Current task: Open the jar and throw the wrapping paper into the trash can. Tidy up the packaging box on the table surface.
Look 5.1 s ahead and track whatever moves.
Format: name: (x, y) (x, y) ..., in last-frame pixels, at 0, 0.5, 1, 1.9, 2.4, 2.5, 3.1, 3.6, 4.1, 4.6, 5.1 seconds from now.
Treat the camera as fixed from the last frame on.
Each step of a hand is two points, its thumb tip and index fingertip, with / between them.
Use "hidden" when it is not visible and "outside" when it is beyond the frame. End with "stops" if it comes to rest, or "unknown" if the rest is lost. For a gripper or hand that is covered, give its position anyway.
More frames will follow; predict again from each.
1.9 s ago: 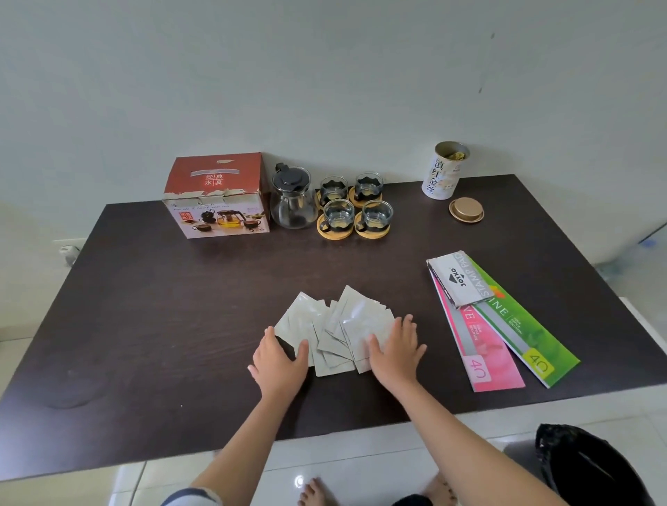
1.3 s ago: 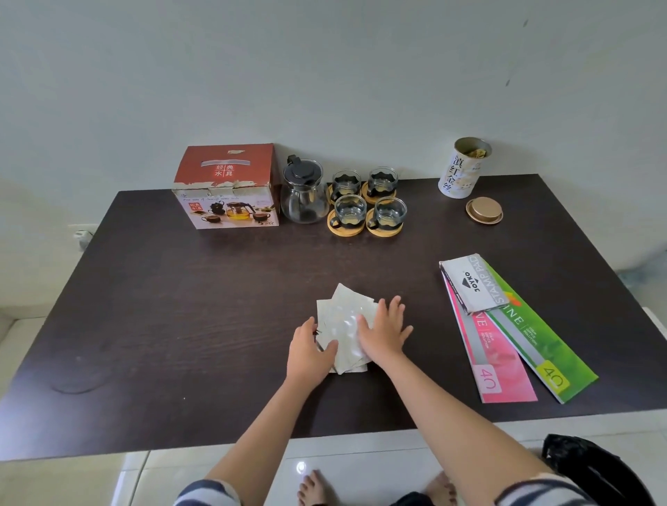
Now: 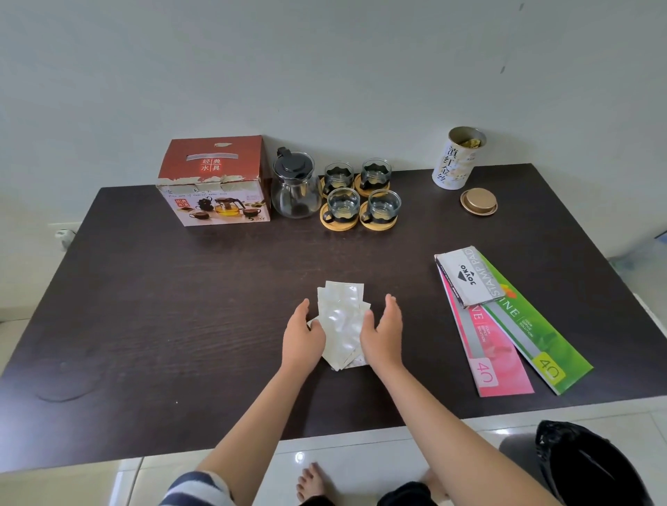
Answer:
bunch of silver foil wrappers: (342, 324) (346, 321) (339, 326) (468, 382) outside outside (572, 505) (548, 469) stops
stack of flattened green, pink and white packaging boxes: (498, 318) (498, 318) (498, 318) (498, 318) (498, 318) (498, 318) (498, 318) (498, 318) (498, 318) (498, 318) (483, 323)
left hand: (313, 321)/(304, 299) (324, 325)/(310, 304) (323, 334)/(319, 330) (488, 417)/(487, 404) outside outside outside/(603, 480) (645, 504)/(612, 470) outside/(656, 409) (486, 304)/(466, 300) (470, 286)/(444, 282)
right hand: (371, 311)/(389, 295) (354, 328)/(370, 316) (347, 333)/(352, 335) (519, 427)/(522, 421) outside outside outside outside outside (560, 302)/(554, 297) (506, 282)/(500, 282)

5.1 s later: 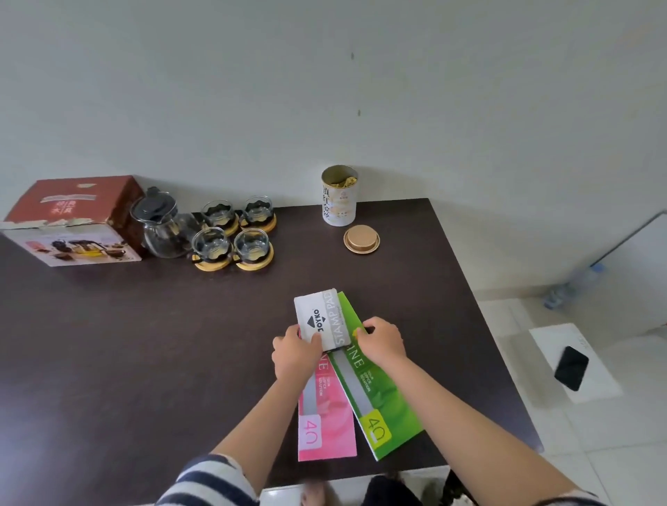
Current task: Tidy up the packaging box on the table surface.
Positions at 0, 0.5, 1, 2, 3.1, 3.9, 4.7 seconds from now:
stack of flattened green, pink and white packaging boxes: (339, 370) (323, 374) (323, 375) (322, 367) (323, 359) (323, 363) (325, 364)
left hand: (315, 333)/(298, 326) (312, 338)/(302, 344) (299, 338)/(295, 351) (320, 446)/(301, 389) (303, 461)/(301, 437) (302, 377)/(290, 367) (305, 323)/(301, 334)
right hand: (356, 328)/(359, 327) (347, 328)/(347, 329) (342, 329)/(345, 334) (336, 437)/(349, 383) (339, 455)/(347, 422) (348, 374)/(356, 358) (329, 319)/(331, 323)

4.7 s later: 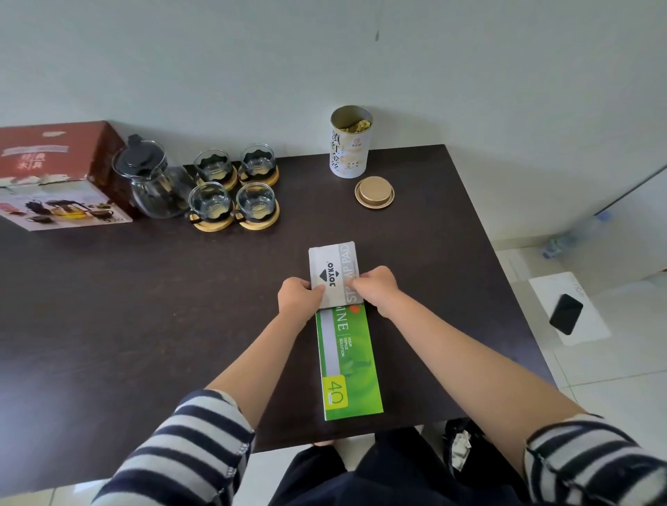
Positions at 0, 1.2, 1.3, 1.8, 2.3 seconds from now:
stack of flattened green, pink and white packaging boxes: (343, 326) (446, 211) (444, 204) (432, 194) (433, 194)
left hand: (322, 285)/(318, 297) (431, 172)/(419, 175) (428, 169)/(421, 172) (413, 163)/(409, 166) (415, 158)/(411, 158)
right hand: (346, 281)/(348, 284) (447, 170)/(454, 170) (443, 166)/(450, 167) (430, 163)/(432, 163) (433, 160)/(439, 162)

